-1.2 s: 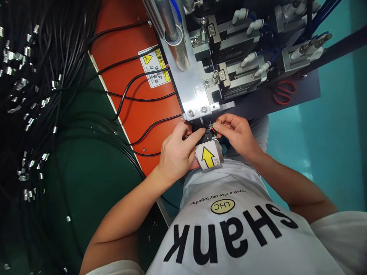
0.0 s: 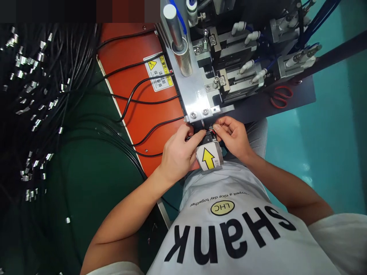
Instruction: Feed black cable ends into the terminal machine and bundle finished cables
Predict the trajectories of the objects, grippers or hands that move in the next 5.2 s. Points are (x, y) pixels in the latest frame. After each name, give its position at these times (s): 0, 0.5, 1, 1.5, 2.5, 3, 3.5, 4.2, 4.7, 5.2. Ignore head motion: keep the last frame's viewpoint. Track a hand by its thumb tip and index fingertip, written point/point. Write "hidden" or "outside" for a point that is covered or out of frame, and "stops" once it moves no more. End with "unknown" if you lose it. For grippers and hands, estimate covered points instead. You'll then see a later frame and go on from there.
black cable: (143, 155) (141, 153) (144, 154) (144, 153) (143, 147) (138, 119) stops
black cable: hidden hidden hidden hidden hidden hidden (102, 167) (97, 173) (124, 159) (124, 164)
left hand: (195, 141)/(205, 133) (197, 143)/(205, 134) (198, 141)/(205, 133) (197, 141)/(205, 133) (184, 158)/(190, 138) (183, 159)/(188, 139) (166, 205)/(165, 205) (166, 182)/(171, 175) (212, 170)/(218, 164) (214, 173)/(215, 170)
right hand: (214, 126)/(216, 129) (215, 127)/(214, 129) (217, 128)/(217, 133) (219, 130)/(218, 133) (214, 126)/(217, 130) (233, 129)/(226, 133) (245, 141)/(241, 139) (225, 177)/(220, 163) (229, 160)/(229, 152) (224, 168)/(224, 164)

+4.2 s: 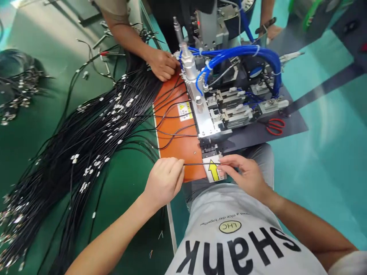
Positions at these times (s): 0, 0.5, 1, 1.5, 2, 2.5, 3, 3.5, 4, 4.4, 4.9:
black cable: (154, 154) (166, 150) (166, 152) (166, 154) (165, 152) (165, 153) (164, 156) (165, 158) (166, 157) (169, 150) (172, 147)
left hand: (184, 170)/(187, 165) (213, 165)/(217, 162) (214, 166)/(215, 166) (213, 162)/(212, 162) (213, 158)/(212, 158) (213, 157)/(214, 157) (212, 158)/(209, 158) (213, 158)/(211, 160) (214, 158)/(212, 160) (213, 169)/(223, 166) (205, 149)/(211, 145)
right hand: (221, 169)/(219, 161) (224, 158)/(224, 154) (220, 162)/(221, 161) (215, 160)/(217, 161) (214, 159)/(216, 162) (217, 159)/(218, 161) (214, 161)/(215, 164) (218, 158)/(214, 156) (216, 157)/(215, 158) (220, 160)/(221, 164) (217, 141)/(219, 144)

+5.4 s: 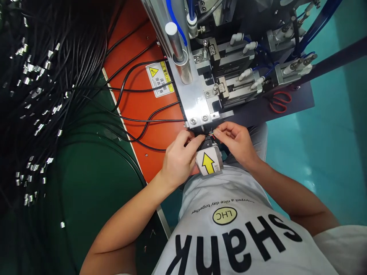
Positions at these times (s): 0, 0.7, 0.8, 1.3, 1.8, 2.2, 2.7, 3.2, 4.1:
black cable: (144, 146) (145, 145) (145, 145) (145, 144) (144, 145) (145, 146) (145, 145) (146, 145) (128, 119)
left hand: (195, 146)/(205, 138) (199, 144)/(205, 136) (200, 144)/(205, 136) (198, 145)/(205, 136) (200, 146)/(204, 139) (198, 145)/(203, 138) (198, 145)/(202, 140) (190, 154)/(197, 142) (168, 162)/(176, 149)
right hand: (213, 132)/(216, 135) (214, 131)/(216, 135) (214, 132)/(216, 135) (213, 130)/(216, 135) (215, 132)/(214, 134) (219, 133)/(220, 134) (217, 133)/(217, 136) (221, 131)/(217, 132) (238, 141)/(235, 140)

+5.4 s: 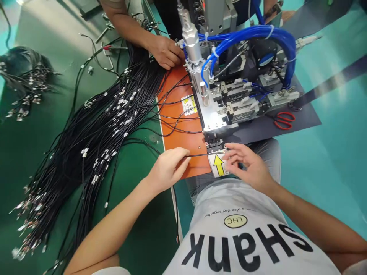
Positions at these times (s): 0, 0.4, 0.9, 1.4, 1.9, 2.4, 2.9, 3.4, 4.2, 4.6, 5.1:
black cable: (154, 149) (171, 150) (172, 149) (173, 149) (174, 147) (172, 149) (172, 150) (172, 151) (174, 150) stops
left hand: (186, 160)/(189, 159) (216, 165)/(219, 156) (218, 157)/(221, 152) (218, 156)/(219, 148) (220, 152)/(220, 151) (220, 151)/(218, 151) (218, 148)/(216, 150) (218, 148)/(216, 151) (221, 148)/(218, 150) stops
right hand: (227, 165)/(226, 148) (223, 159)/(222, 157) (230, 148)/(228, 151) (223, 153)/(224, 154) (222, 154)/(225, 157) (222, 154)/(223, 157) (221, 153)/(220, 155) (223, 151)/(219, 148) (221, 150)/(221, 148) (221, 150)/(222, 150) (221, 151)/(223, 152)

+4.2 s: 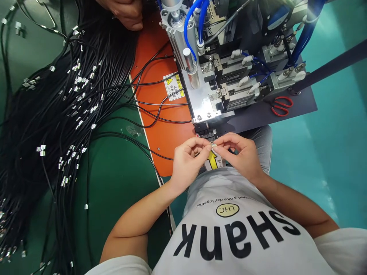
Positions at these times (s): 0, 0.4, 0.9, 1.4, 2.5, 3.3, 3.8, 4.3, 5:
black cable: (154, 152) (154, 152) (155, 152) (155, 153) (157, 136) stops
left hand: (215, 147)/(211, 148) (216, 147)/(211, 149) (215, 148)/(211, 149) (215, 147)/(211, 149) (201, 138)/(210, 132) stops
right hand: (214, 148)/(215, 146) (214, 148)/(215, 148) (214, 149)/(217, 149) (217, 148)/(214, 146) (216, 127)/(218, 131) stops

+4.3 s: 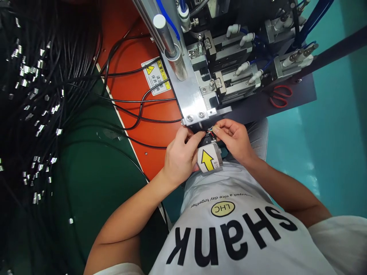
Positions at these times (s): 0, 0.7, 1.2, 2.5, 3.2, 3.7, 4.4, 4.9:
black cable: (140, 144) (140, 144) (138, 144) (139, 144) (139, 143) (137, 143) (125, 116) (141, 119)
left hand: (197, 142)/(204, 133) (195, 143)/(204, 134) (195, 143)/(204, 134) (196, 142)/(204, 133) (198, 142)/(202, 136) (189, 154)/(194, 141) (178, 151)/(176, 130) (147, 221)/(154, 217)
right hand: (212, 129)/(214, 131) (213, 128)/(214, 132) (212, 126)/(213, 132) (216, 130)/(217, 132) (218, 133)/(213, 128) (212, 127)/(215, 132) (235, 139)/(231, 140) (242, 152)/(239, 153)

